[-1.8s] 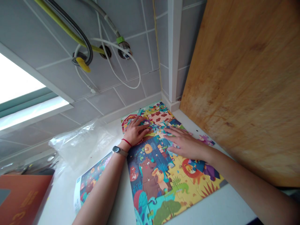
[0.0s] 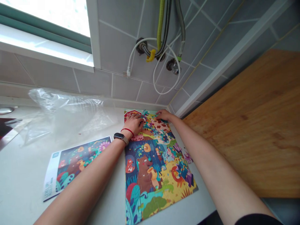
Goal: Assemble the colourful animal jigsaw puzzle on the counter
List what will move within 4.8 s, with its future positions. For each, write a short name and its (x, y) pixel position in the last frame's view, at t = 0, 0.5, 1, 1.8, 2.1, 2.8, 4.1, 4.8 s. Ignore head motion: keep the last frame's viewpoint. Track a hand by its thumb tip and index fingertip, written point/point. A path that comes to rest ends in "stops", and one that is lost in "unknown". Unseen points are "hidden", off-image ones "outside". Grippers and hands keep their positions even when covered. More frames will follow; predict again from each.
teal leaf-pattern puzzle piece: hidden hidden hidden (169, 167) (166, 170) (162, 202) (160, 204) (160, 204)
teal and brown puzzle piece: hidden hidden hidden (151, 128) (150, 144) (146, 199) stops
left hand: (143, 123)/(145, 122) (143, 123)/(145, 122) (143, 123)/(145, 122) (154, 130)/(154, 129) (161, 165)/(158, 162) (160, 177)/(155, 163) unknown
right hand: (154, 120)/(155, 116) (155, 126)/(160, 124) (155, 127)/(159, 125) (168, 170)/(166, 165) (166, 172)/(164, 168) (163, 195)/(165, 196) (178, 185)/(181, 194) (204, 209)/(184, 174)

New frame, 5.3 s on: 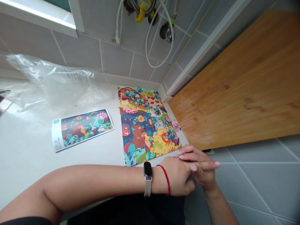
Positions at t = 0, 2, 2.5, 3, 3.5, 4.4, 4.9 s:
left hand: (196, 183)/(216, 166) (185, 193)/(207, 186) (185, 195)/(207, 190) (184, 191)/(206, 190) (179, 192)/(201, 186) (172, 192)/(179, 181) (171, 189)/(177, 178)
right hand: (192, 167)/(179, 157) (188, 148)/(186, 163) (187, 149)/(185, 164) (185, 149)/(182, 163) (180, 151)/(175, 161) (177, 144)/(178, 135) (177, 139)/(178, 135)

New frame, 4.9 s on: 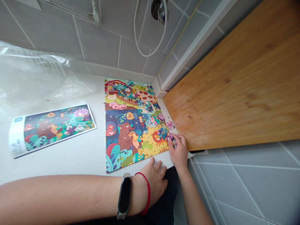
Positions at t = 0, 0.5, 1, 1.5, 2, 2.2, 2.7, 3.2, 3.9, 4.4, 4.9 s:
blue patterned puzzle piece: hidden hidden (149, 106) (152, 108) (152, 103) (152, 104) (155, 102) (157, 104) (154, 104) (149, 108) (147, 108)
left hand: (159, 193)/(166, 180) (159, 179)/(163, 162) (162, 174)/(162, 161) (166, 169)/(162, 160) (166, 166)/(164, 158) (166, 170)/(165, 158) (165, 171)/(165, 160) (165, 170)/(164, 159) (138, 107)/(140, 106) (139, 112)/(141, 110) (140, 112)/(141, 111)
right hand: (169, 139)/(170, 133) (169, 139)/(167, 135) (148, 111)/(148, 101) (150, 109)/(149, 105) (154, 105)/(153, 105) (154, 106)/(153, 106) (159, 102)/(156, 102) (160, 103)/(157, 102) (156, 104)/(154, 103) (151, 107)/(149, 107) (150, 109)/(148, 108)

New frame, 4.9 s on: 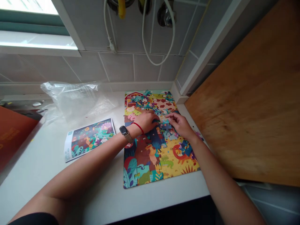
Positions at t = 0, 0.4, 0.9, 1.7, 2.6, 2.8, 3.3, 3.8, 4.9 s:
blue patterned puzzle piece: (165, 117) (164, 118) (185, 114) (175, 114) (171, 115) (169, 116) (168, 116) (167, 116) (166, 120)
multicoloured puzzle piece: hidden hidden hidden hidden hidden hidden hidden (137, 103) (160, 118)
left hand: (157, 123)/(159, 121) (157, 122)/(159, 121) (158, 121)/(158, 120) (136, 106)/(136, 94) (141, 106)/(134, 104) (144, 105)/(136, 102) (139, 105)/(135, 103) (138, 109)/(134, 106) (165, 123)/(163, 122)
right hand: (168, 119)/(165, 118) (167, 120)/(165, 119) (189, 110)/(186, 107) (176, 116)/(174, 114) (171, 116)/(170, 115) (172, 116)/(170, 115) (169, 118)/(166, 114) (168, 118)/(165, 115) (166, 121)/(165, 117)

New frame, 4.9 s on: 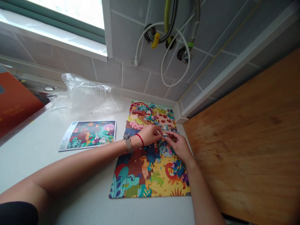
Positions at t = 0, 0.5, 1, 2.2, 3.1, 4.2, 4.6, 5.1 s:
blue patterned puzzle piece: (165, 135) (163, 134) (162, 132) (167, 130) (177, 133) stops
left hand: (163, 137)/(162, 136) (153, 131)/(157, 134) (150, 128)/(155, 131) (147, 130)/(157, 133) (149, 129)/(156, 132) (151, 130)/(156, 134) (151, 130)/(157, 134) (147, 123)/(151, 125)
right hand: (165, 136)/(164, 132) (166, 135)/(163, 134) (164, 132)/(163, 132) (173, 131)/(167, 130) (185, 132)/(181, 131) (190, 132)/(188, 130) (188, 132)/(187, 129) (192, 131)/(190, 129)

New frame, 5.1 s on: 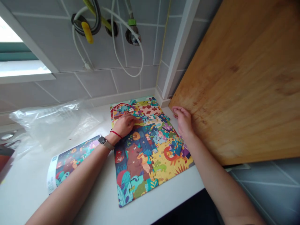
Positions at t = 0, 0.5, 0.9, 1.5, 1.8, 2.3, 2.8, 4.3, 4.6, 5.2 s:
dark blue floral puzzle piece: (177, 147) (177, 147) (177, 147) (177, 147) (175, 145) (180, 136) (161, 122) (160, 126) stops
left hand: (132, 121)/(138, 121) (127, 116)/(124, 110) (128, 117)/(128, 115) (130, 116)/(130, 115) (144, 126)/(145, 125) (172, 163)/(174, 147) (169, 152)/(170, 149) (153, 131)/(154, 126) (144, 126)/(149, 121) (150, 130)/(152, 126)
right hand: (174, 110)/(173, 108) (172, 110)/(171, 109) (171, 111)/(170, 110) (167, 117)/(166, 118) (182, 155)/(173, 142) (179, 135)/(181, 137) (161, 124)/(160, 122) (162, 128)/(157, 122) (161, 128)/(157, 123) (161, 130)/(158, 119)

